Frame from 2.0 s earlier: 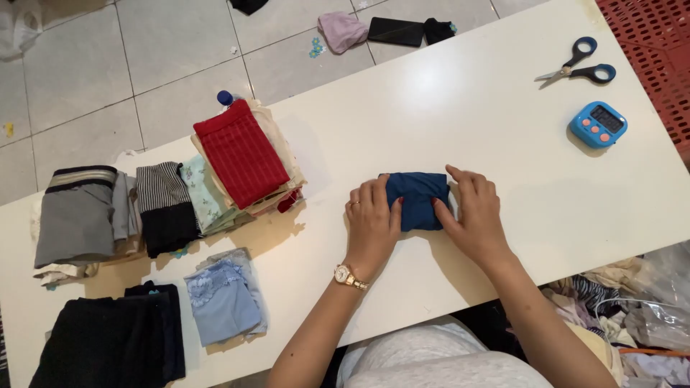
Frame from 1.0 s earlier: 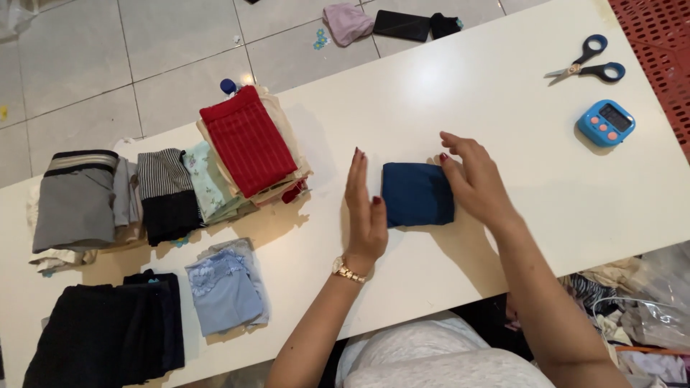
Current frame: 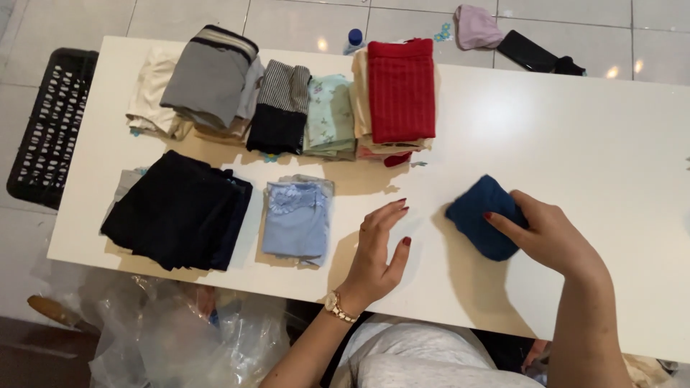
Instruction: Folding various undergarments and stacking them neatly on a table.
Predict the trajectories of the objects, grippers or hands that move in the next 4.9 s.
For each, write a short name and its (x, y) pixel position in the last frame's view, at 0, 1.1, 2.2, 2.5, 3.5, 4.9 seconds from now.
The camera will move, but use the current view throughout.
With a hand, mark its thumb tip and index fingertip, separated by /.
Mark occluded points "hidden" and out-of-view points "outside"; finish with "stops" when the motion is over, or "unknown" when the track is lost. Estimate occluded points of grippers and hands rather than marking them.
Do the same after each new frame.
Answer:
folded dark blue underwear: (488, 218) (302, 220) (295, 220) (303, 226) stops
left hand: (406, 240)/(407, 211) (301, 237)/(238, 204) (293, 230)/(264, 207) (278, 253)/(267, 240) (557, 305)/(565, 271) (600, 266)/(627, 241)
right hand: (493, 216)/(505, 228) (324, 236)/(318, 221) (307, 246)/(292, 212) (317, 247)/(307, 203) (569, 280)/(573, 263) (593, 359)/(590, 356)

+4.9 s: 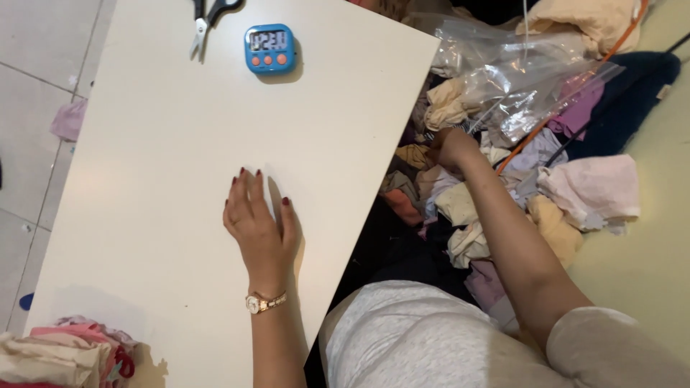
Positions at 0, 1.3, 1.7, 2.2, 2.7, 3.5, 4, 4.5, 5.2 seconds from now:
beige lace-trimmed underwear: (418, 157) (619, 93) (317, 286) (225, 276) (145, 195) (146, 225) (146, 225) (146, 225) (104, 241)
left hand: (284, 201)/(259, 173) (273, 213)/(259, 188) (261, 326)/(192, 281) (74, 382)/(82, 364) (90, 368)/(57, 329) (276, 255)/(273, 237) (299, 259)/(306, 242) (147, 332)/(109, 316) (179, 286)/(146, 274)
right hand: (428, 155)/(430, 149) (558, 49)/(551, 68) (279, 301)/(274, 274) (230, 224)/(190, 218) (257, 316)/(185, 310) outside outside (234, 200)/(213, 190) (221, 288)/(144, 259)

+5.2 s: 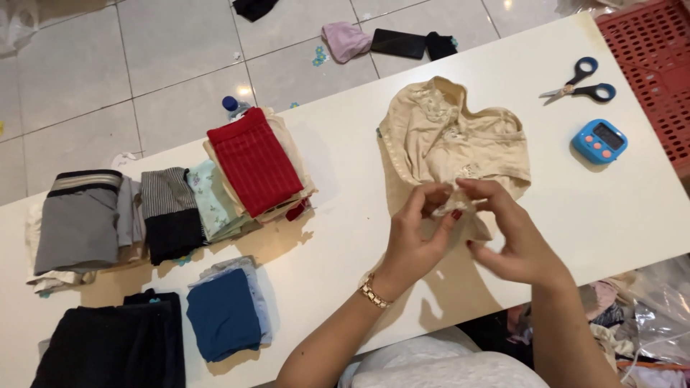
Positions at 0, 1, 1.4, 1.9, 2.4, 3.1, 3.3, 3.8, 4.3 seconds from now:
beige lace-trimmed underwear: (455, 145) (475, 182) (466, 170) (468, 157) (450, 171) (444, 184) (440, 187) (462, 152) (476, 58)
left hand: (460, 214)/(450, 187) (361, 165)/(361, 152) (350, 142)/(358, 133) (328, 175)/(352, 138) (336, 181)/(356, 135) (333, 167)/(345, 151) (350, 179)/(337, 162) (333, 118)/(338, 104) (328, 129)/(323, 129)
right hand: (466, 241)/(460, 178) (516, 199)/(575, 189) (538, 155)/(560, 131) (602, 108)/(596, 98) (558, 157)/(566, 111) (567, 168)/(535, 153) (547, 208)/(546, 174) (612, 93)/(604, 82) (633, 75)/(635, 81)

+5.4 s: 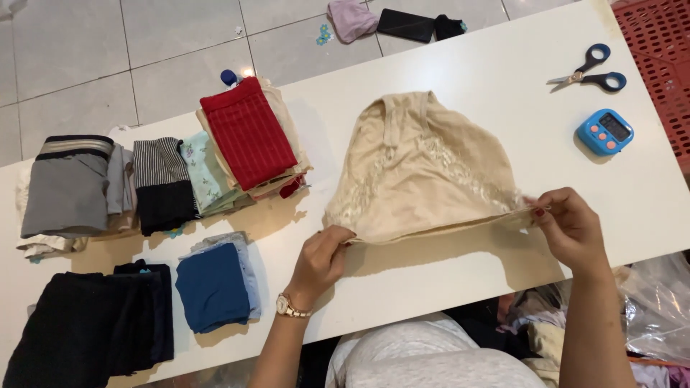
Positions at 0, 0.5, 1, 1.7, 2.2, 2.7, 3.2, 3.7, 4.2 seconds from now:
beige lace-trimmed underwear: (423, 172) (433, 206) (433, 200) (427, 204) (435, 199) (445, 182) (438, 184) (432, 185) (481, 116)
left hand: (342, 240)/(352, 238) (349, 230)/(351, 222) (348, 201)/(347, 198) (345, 245)/(348, 240) (333, 199)/(320, 183) (353, 163)/(340, 144) (394, 202)/(379, 170) (342, 174)/(356, 162) (354, 158)/(362, 152)
right hand: (540, 211)/(539, 210) (530, 212)/(521, 210) (508, 191)/(518, 172) (518, 235)/(509, 223) (547, 194)/(551, 173) (548, 167)/(555, 136) (504, 203)/(529, 187) (504, 168)/(513, 138) (627, 162)/(598, 153)

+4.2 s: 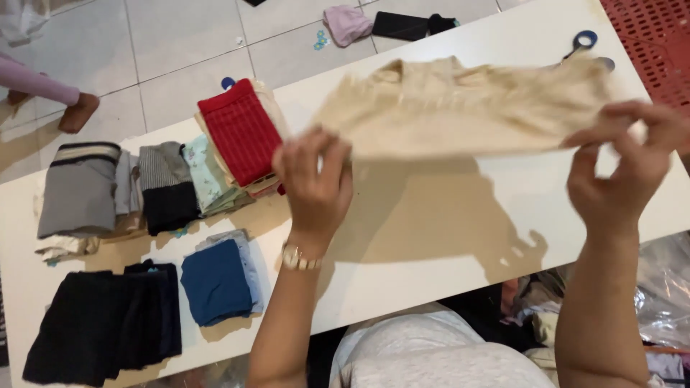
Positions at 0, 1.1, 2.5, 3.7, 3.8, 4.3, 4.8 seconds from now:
beige lace-trimmed underwear: (458, 108) (418, 160) (466, 13) (411, 187) (408, 193) (411, 205) (414, 199)
left hand: (340, 155)/(346, 148) (363, 204)/(355, 175) (302, 32)/(290, 34) (352, 267)/(348, 257) (358, 288)/(353, 264) (434, 129)/(443, 120) (436, 138)/(452, 130)
right hand: (605, 146)/(575, 138) (501, 155)/(511, 136) (626, 17)/(618, 0) (532, 200)/(519, 193) (538, 185)/(522, 187) (493, 191)/(504, 184) (498, 190)/(520, 173)

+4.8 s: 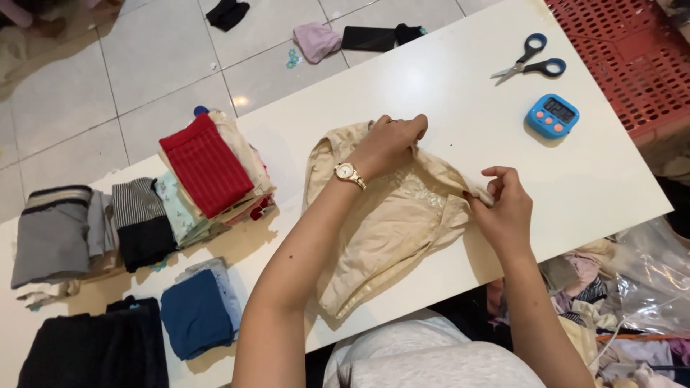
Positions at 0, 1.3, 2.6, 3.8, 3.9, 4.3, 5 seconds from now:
beige lace-trimmed underwear: (388, 212) (380, 210) (382, 214) (387, 189) (386, 201) (389, 214) (389, 218)
left hand: (403, 150)/(417, 142) (339, 326)/(324, 299) (294, 246)/(295, 240) (296, 197)/(298, 192) (299, 217)/(301, 212) (308, 230)/(309, 227) (321, 282)/(317, 270)
right hand: (468, 197)/(487, 178) (457, 234)/(452, 201) (491, 203)/(482, 194) (471, 140)/(466, 127) (478, 163)/(470, 151) (471, 189)/(467, 177) (477, 252)/(470, 224)

